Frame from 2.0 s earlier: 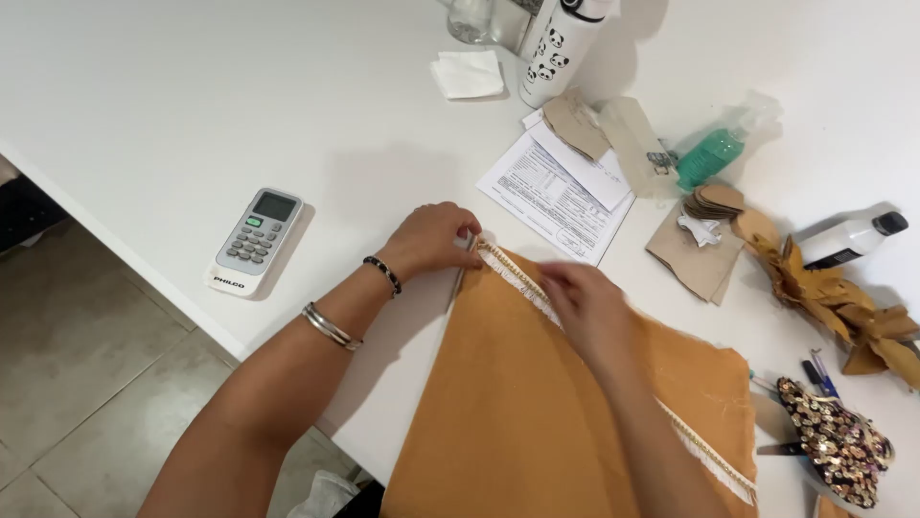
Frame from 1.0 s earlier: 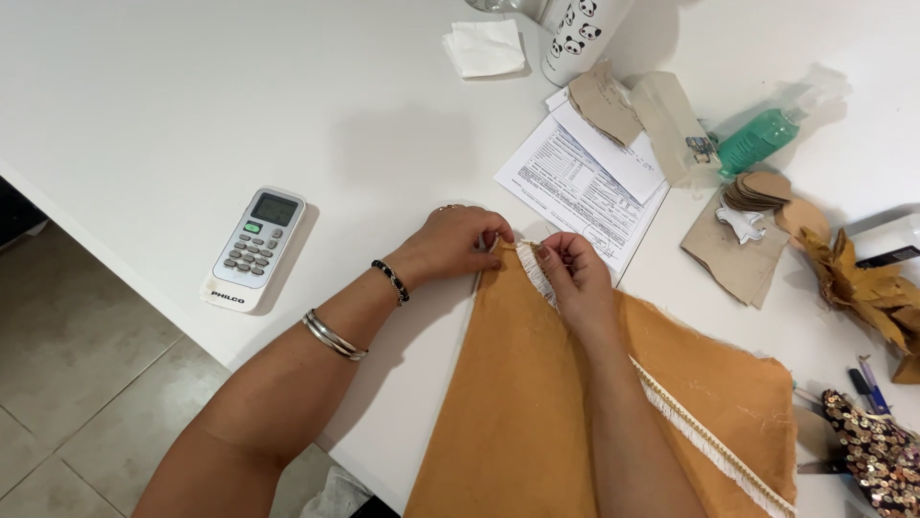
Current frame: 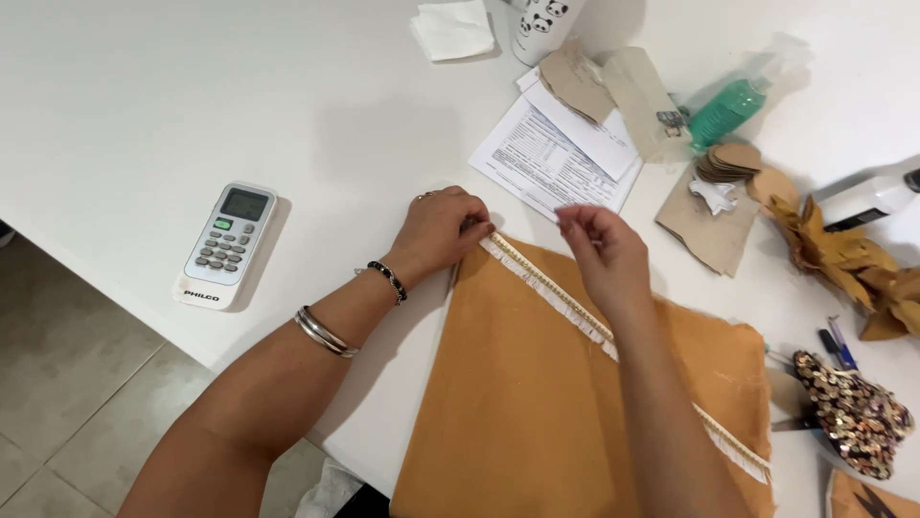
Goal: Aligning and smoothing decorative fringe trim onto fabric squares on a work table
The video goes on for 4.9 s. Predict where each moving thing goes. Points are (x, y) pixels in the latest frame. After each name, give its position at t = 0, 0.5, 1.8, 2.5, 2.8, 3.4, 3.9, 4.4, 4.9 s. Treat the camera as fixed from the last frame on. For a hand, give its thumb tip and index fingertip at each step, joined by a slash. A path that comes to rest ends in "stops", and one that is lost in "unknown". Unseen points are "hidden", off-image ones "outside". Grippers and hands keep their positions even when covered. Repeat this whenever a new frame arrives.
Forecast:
white and gold fringe trim strip: (609, 345) (629, 362) (621, 358) (617, 348) (617, 347) (612, 345) (619, 341) (634, 351) (619, 390)
left hand: (488, 229)/(483, 225) (486, 227)/(479, 224) (488, 225)/(488, 222) (491, 233)/(490, 228) (497, 225)/(497, 237) (476, 220)/(469, 227) (479, 215)/(476, 214) (470, 213)/(468, 217) (461, 239)/(451, 244)
right hand: (567, 226)/(564, 216) (546, 344)/(547, 299) (555, 299)/(550, 273) (796, 467)/(789, 460) (765, 466)/(766, 462) (783, 472)/(780, 488) (785, 471)/(789, 477) (816, 497)/(824, 506) outside

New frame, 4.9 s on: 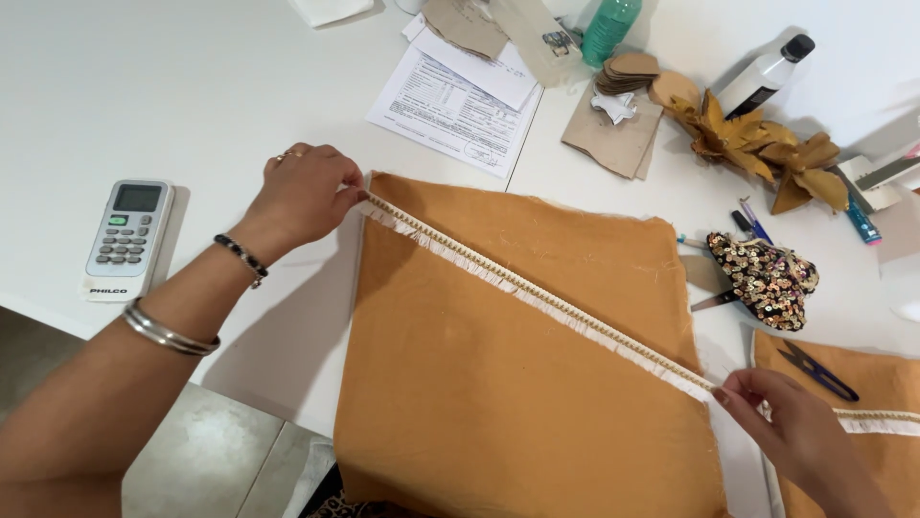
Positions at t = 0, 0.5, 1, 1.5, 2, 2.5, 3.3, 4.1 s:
white and gold fringe trim strip: (535, 296) (529, 269) (528, 264) (536, 267) (535, 268) (523, 260) stops
left hand: (361, 188)/(355, 196) (379, 174)/(374, 178) (377, 171)/(373, 178) (377, 171)/(369, 172) (379, 180)/(376, 177) (380, 177)/(372, 161) (597, 270)/(601, 255) (683, 407)/(686, 345)
right hand: (724, 395)/(732, 412) (695, 345)/(698, 367) (688, 338)/(692, 355) (695, 342)/(703, 363) (689, 340)/(696, 349) (687, 335)/(693, 335) (711, 329)/(708, 325) (694, 347)/(699, 341)

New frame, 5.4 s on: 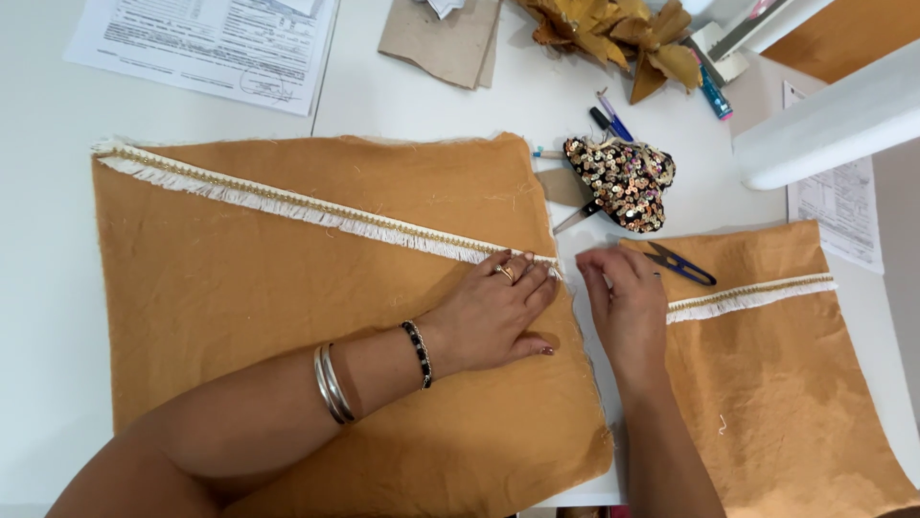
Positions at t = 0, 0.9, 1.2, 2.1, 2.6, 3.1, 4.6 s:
left hand: (552, 352)/(551, 283) (548, 247)/(550, 245) (544, 254)/(552, 243) (539, 266)/(556, 247) (545, 264)/(553, 254) stops
right hand: (587, 258)/(581, 256) (596, 273)/(598, 269) (596, 273)/(596, 273) (597, 278)/(594, 276) (583, 277)/(579, 273) (583, 278)/(578, 274) (576, 272)/(572, 269)

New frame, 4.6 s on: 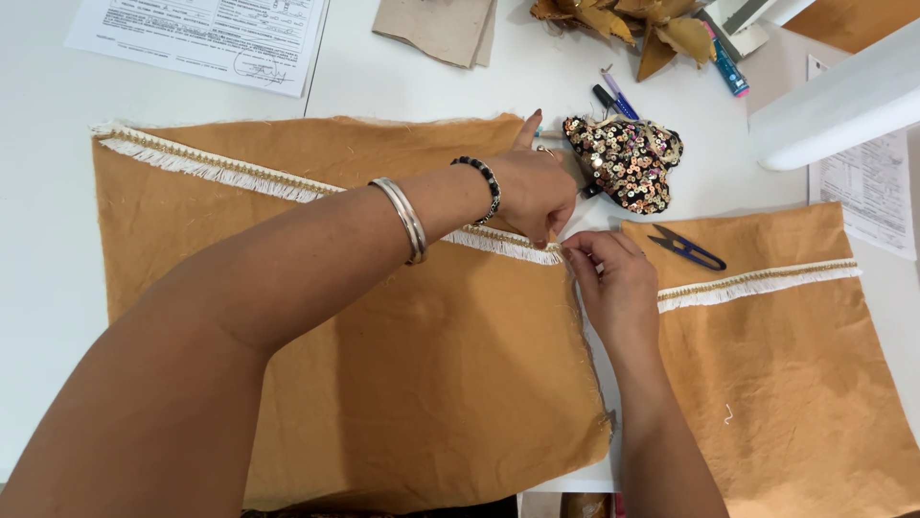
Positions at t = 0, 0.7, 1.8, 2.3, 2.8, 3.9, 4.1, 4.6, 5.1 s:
white and gold fringe trim strip: (331, 196) (327, 196) (175, 172) (175, 172) (220, 174) outside (166, 172) outside (246, 154)
left hand: (542, 247)/(549, 239) (539, 246)/(547, 242) (303, 255)/(301, 158) (149, 159)/(167, 138) (144, 147)/(148, 144) (79, 128)/(87, 142) (11, 309)/(67, 339) (55, 124)/(68, 112) (91, 105)/(96, 103)
right hand: (570, 250)/(565, 246) (561, 257)/(563, 245) (444, 294)/(447, 202) (401, 289)/(394, 205) (397, 287)/(392, 203) (393, 288)/(401, 195) (393, 289)/(404, 197) (390, 289)/(396, 196) (396, 290)/(394, 207)

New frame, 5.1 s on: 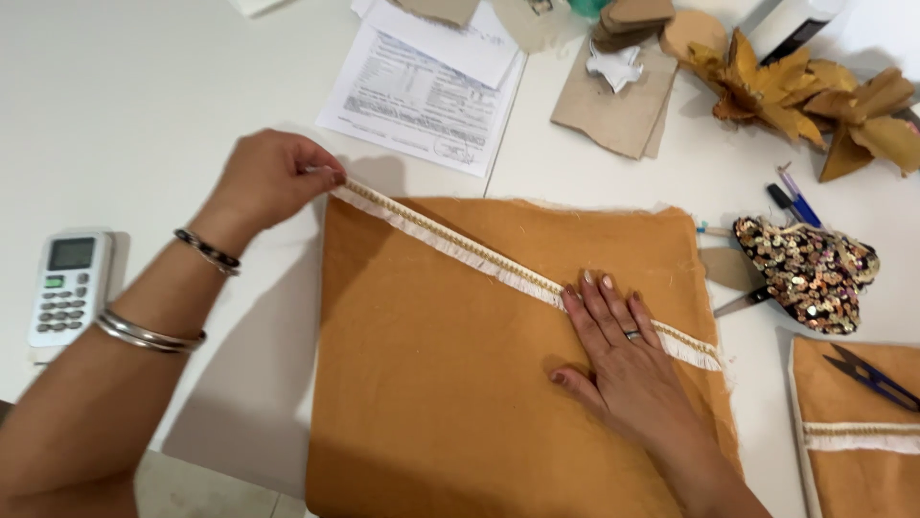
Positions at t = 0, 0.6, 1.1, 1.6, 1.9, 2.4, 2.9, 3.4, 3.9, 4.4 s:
white and gold fringe trim strip: (523, 279) (516, 307) (514, 302) (508, 307) (515, 320) (489, 433) (523, 320) (518, 311) (490, 307) (474, 310)
left hand: (338, 180)/(340, 177) (349, 199)/(350, 195) (345, 193)/(343, 196) (332, 188)/(331, 189) (338, 198)/(334, 195) (302, 214)/(301, 213) (346, 193)/(341, 195) stops
right hand: (555, 369)/(567, 292) (618, 377)/(644, 297) (670, 404)/(697, 339) (680, 404)/(702, 339) (683, 404)/(704, 339) (687, 402)/(707, 335) (685, 402)/(706, 338) (682, 405)/(705, 338) (679, 402)/(700, 337) (673, 399)/(697, 334)

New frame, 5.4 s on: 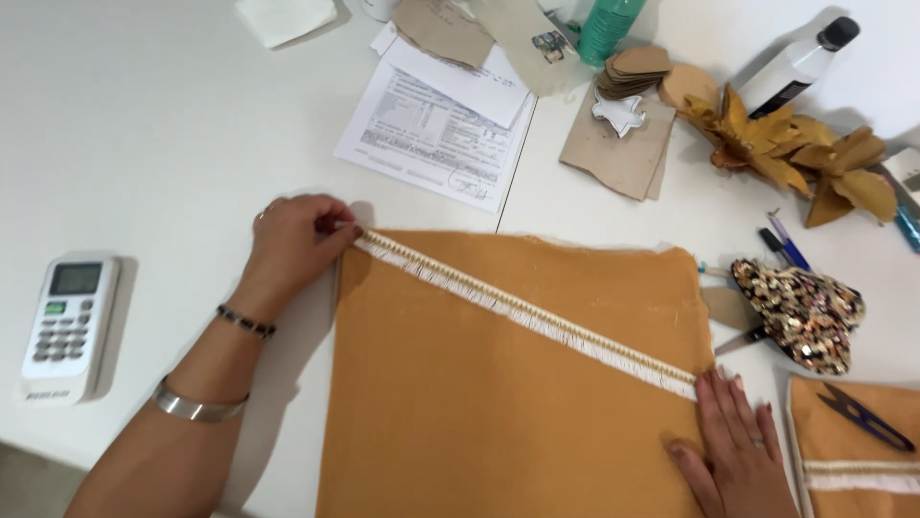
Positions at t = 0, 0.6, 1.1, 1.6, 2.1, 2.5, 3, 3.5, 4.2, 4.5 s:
right hand: (677, 446)/(704, 380) (717, 436)/(704, 400) (675, 430)/(704, 378) (672, 440)/(694, 378) (673, 442)/(699, 381) (676, 440)/(733, 380) (736, 389)/(718, 375) (695, 377)/(706, 400) (717, 385)/(733, 413) (708, 384)/(722, 409)

